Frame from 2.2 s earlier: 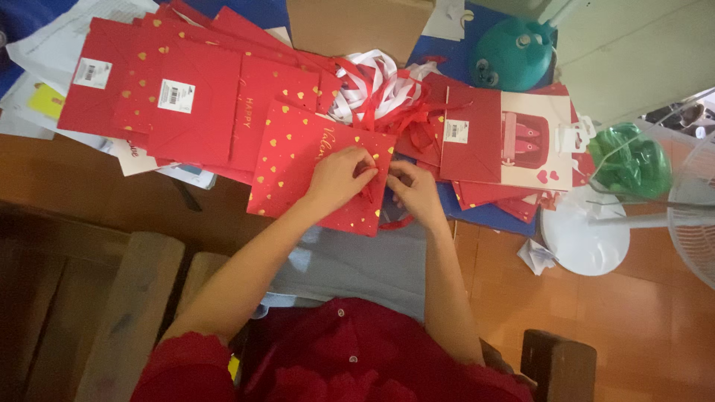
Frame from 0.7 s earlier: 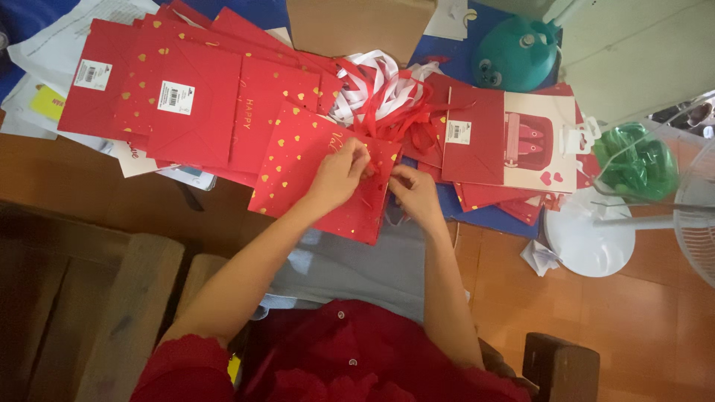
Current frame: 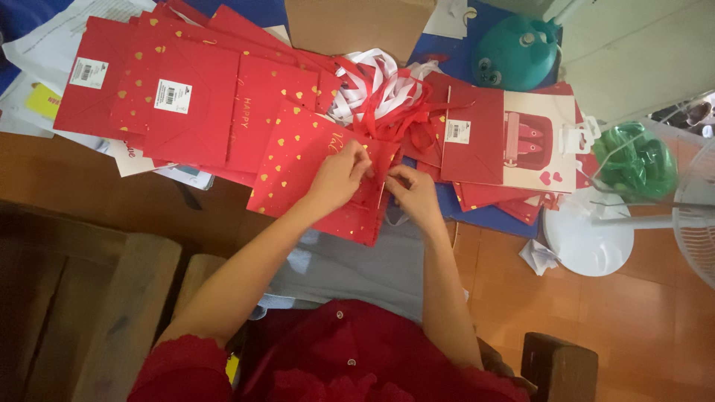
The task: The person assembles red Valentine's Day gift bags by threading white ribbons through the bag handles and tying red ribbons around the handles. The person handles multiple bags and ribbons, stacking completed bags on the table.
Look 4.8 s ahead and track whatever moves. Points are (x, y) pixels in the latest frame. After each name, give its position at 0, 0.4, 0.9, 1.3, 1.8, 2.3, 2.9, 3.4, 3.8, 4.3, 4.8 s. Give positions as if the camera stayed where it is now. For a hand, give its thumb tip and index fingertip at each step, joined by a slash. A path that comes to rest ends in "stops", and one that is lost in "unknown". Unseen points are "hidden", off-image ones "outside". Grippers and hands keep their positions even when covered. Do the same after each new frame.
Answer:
red Valentine's gift bag with gold hearts: (323, 173) (323, 173) (325, 174) (325, 173) (324, 174) (324, 174) (327, 175) (330, 175) (337, 170) (322, 169) (319, 174)
red ribbon: (366, 190) (360, 202) (360, 204) (356, 207) (351, 210) (344, 214) (349, 215) (349, 217) (378, 216) (345, 210) (343, 217)
left hand: (369, 160)/(363, 159) (373, 167)/(368, 165) (372, 165)/(368, 163) (372, 168)/(367, 168) (371, 165)/(368, 163) (373, 167)/(368, 164) (376, 171)/(375, 169) (349, 136)/(348, 126) (390, 220)/(386, 199) (369, 193)/(367, 190) (366, 205)/(362, 199)
right hand: (385, 179)/(385, 178) (387, 179)/(386, 179) (388, 179)/(387, 181) (388, 179)/(387, 181) (387, 181)/(385, 181) (387, 180)/(383, 177) (390, 174)/(388, 175) (395, 167)/(389, 182) (400, 168)/(394, 170) (400, 197)/(384, 182) (380, 212)/(380, 195)

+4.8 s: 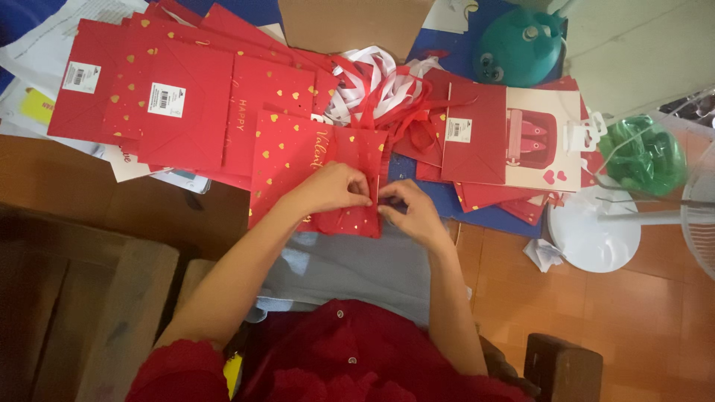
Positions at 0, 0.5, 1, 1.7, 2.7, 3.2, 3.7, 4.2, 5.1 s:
red ribbon: (344, 217) (352, 222) (353, 220) (377, 203) (379, 204) (389, 190) (382, 199) stops
right hand: (381, 211)/(381, 195) (379, 205)/(381, 196) (380, 207)/(382, 193) (382, 199)/(382, 190) (376, 201)/(380, 189) (394, 181)/(394, 178) (382, 197)/(384, 194) (375, 203)/(379, 191) (376, 203)/(378, 193)

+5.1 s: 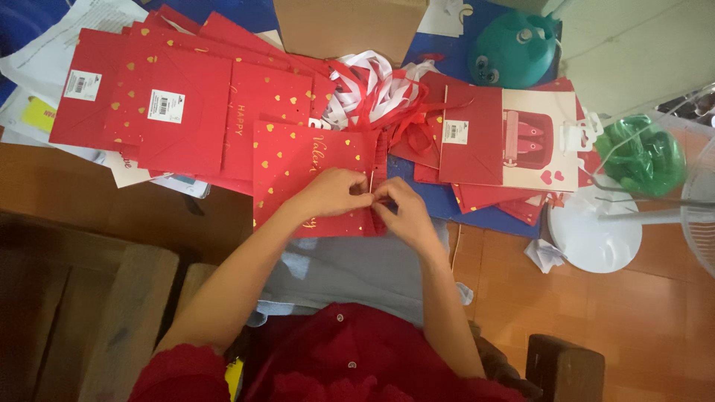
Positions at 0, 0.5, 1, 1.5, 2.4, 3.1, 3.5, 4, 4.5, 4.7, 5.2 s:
right hand: (375, 205)/(377, 196) (376, 202)/(379, 196) (383, 197)/(385, 195) (385, 195)/(387, 190) (377, 202)/(378, 194) (384, 197)/(381, 194) (381, 199)/(379, 191) (379, 201)/(382, 197) stops

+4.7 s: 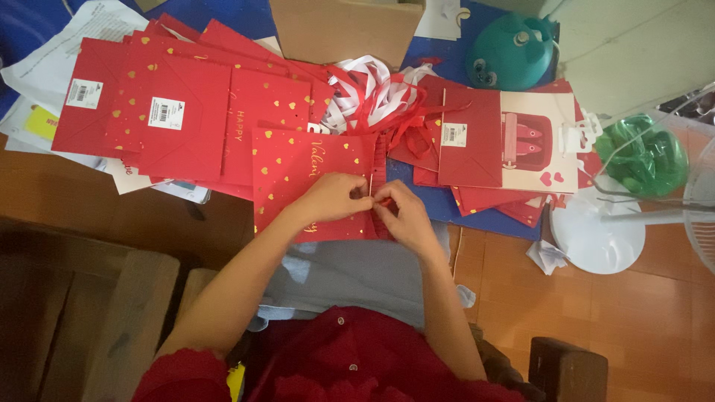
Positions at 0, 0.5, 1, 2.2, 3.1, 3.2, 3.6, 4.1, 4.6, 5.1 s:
red Valentine's gift bag with gold hearts: (315, 184) (316, 184) (317, 185) (318, 182) (325, 177) (324, 176) (324, 177) (306, 160) (223, 110) (223, 110)
red ribbon: (384, 203) (385, 206) (387, 208) (416, 178) (407, 201) (405, 192) (387, 194) stops
left hand: (369, 204)/(361, 201) (369, 203)/(361, 200) (377, 209)/(365, 200) (367, 199)/(356, 196) (378, 195)/(367, 188) (379, 195)/(367, 189) (377, 193)/(366, 187) (393, 203)/(381, 199) (388, 195)/(379, 188) (459, 216)/(468, 158)
right hand: (377, 207)/(380, 200) (375, 207)/(378, 197) (379, 205)/(383, 199) (427, 169)/(417, 160) (412, 170)/(419, 163) (422, 144)/(428, 139) (396, 171)/(416, 141) (392, 191)/(393, 161) (351, 169)/(355, 139) (472, 181)/(499, 156)

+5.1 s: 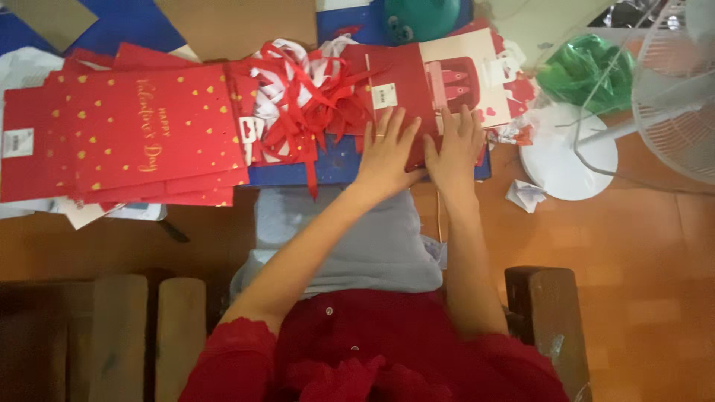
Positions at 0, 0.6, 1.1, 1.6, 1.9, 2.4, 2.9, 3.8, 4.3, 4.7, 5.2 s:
cream and red gift bag with hang tab: (438, 89) (436, 87) (437, 92) (407, 67) (395, 45) (271, 140) (277, 147) (274, 153) (266, 147) (269, 151) (269, 153)
stack of red gift bags: (442, 97) (443, 94) (442, 98) (425, 81) (424, 61) (299, 140) (302, 130) stops
left hand: (423, 174)/(416, 116) (428, 125)/(439, 94) (424, 151)/(439, 118) (343, 180)/(355, 129) (351, 176)/(366, 122) (326, 159)/(325, 136) (341, 138)/(330, 138) (325, 149)/(325, 151) (326, 144)/(327, 139) (328, 159)/(320, 156) (332, 158)/(332, 150)
right hand: (427, 138)/(446, 106) (460, 138)/(495, 127) (460, 135)/(442, 121) (403, 133)/(418, 113) (399, 120)/(396, 111) (308, 188)/(299, 187) (363, 150)/(358, 134) (337, 154)/(336, 149) (352, 141)/(351, 145) (350, 158)/(349, 161) (350, 158)/(347, 161)

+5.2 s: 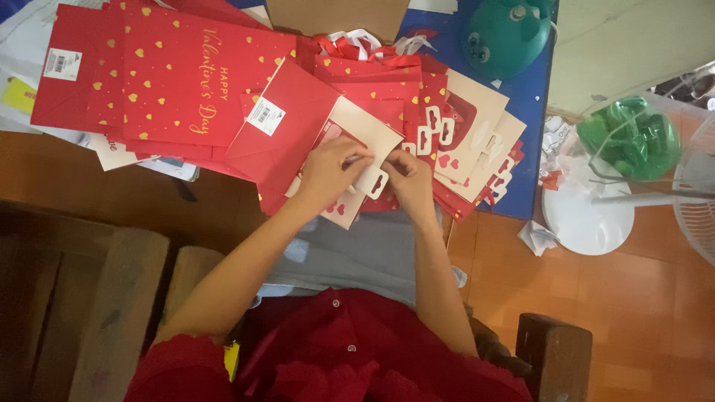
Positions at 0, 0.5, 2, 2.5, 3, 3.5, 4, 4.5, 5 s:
white ribbon: (360, 159) (356, 159) (348, 156) (351, 156) (351, 155) (351, 155) (349, 159) (330, 179) (296, 128)
left hand: (369, 160)/(370, 152) (370, 159)/(367, 155) (363, 159)/(361, 156) (367, 159)/(362, 152) (369, 157)/(368, 151) (366, 163)/(362, 159) (365, 163)/(366, 159) (325, 137)/(328, 127) (363, 194)/(351, 184)
right hand: (384, 164)/(380, 165) (382, 160)/(379, 162) (380, 172)/(378, 164) (380, 163)/(374, 162) (380, 163)/(375, 162) (381, 165)/(379, 163) (380, 164)/(377, 165) (378, 166)/(376, 156) (378, 177)/(378, 163)

